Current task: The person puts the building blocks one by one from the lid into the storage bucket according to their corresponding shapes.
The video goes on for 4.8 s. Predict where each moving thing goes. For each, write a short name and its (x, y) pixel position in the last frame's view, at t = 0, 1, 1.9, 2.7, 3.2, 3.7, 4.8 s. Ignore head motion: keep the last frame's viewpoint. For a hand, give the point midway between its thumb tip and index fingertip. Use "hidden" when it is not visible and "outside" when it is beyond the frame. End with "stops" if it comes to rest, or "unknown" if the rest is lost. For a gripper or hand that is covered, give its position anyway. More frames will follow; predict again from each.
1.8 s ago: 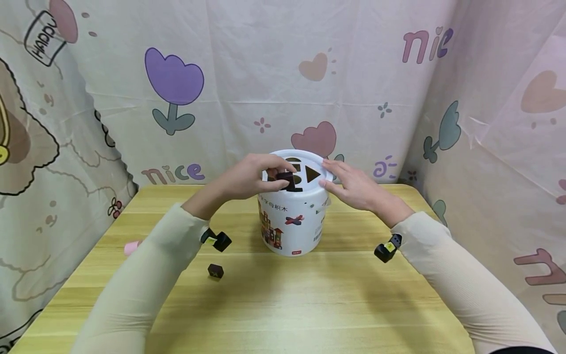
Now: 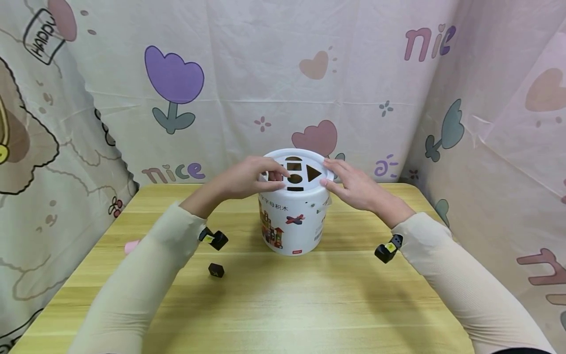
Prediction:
dark brown rectangular block: (216, 269) (216, 269) (216, 269) (216, 270) (222, 255) (235, 227) (283, 177)
left hand: (280, 183) (229, 220) (216, 262) (214, 272) (221, 256) (235, 228) (285, 176)

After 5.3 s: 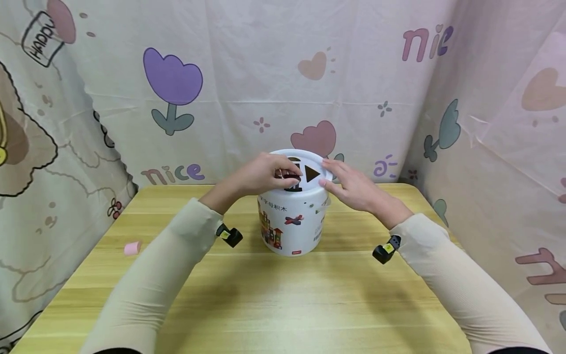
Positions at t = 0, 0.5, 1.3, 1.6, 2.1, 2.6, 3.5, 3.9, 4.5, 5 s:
left hand: (294, 180) (296, 187) (272, 189) (250, 190) (205, 197) (162, 212) (139, 237) (135, 244) (131, 251) (134, 243)

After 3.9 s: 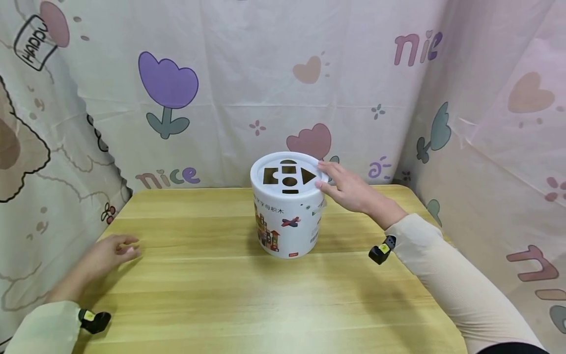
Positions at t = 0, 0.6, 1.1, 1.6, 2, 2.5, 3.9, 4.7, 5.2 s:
pink semicircle block: (129, 252) (129, 252) (130, 247) (143, 238) (160, 221) (185, 197) (268, 149) (287, 148) (289, 156)
left hand: (130, 249) (126, 256) (129, 247) (139, 240) (157, 224) (182, 201) (264, 150) (285, 146) (287, 154)

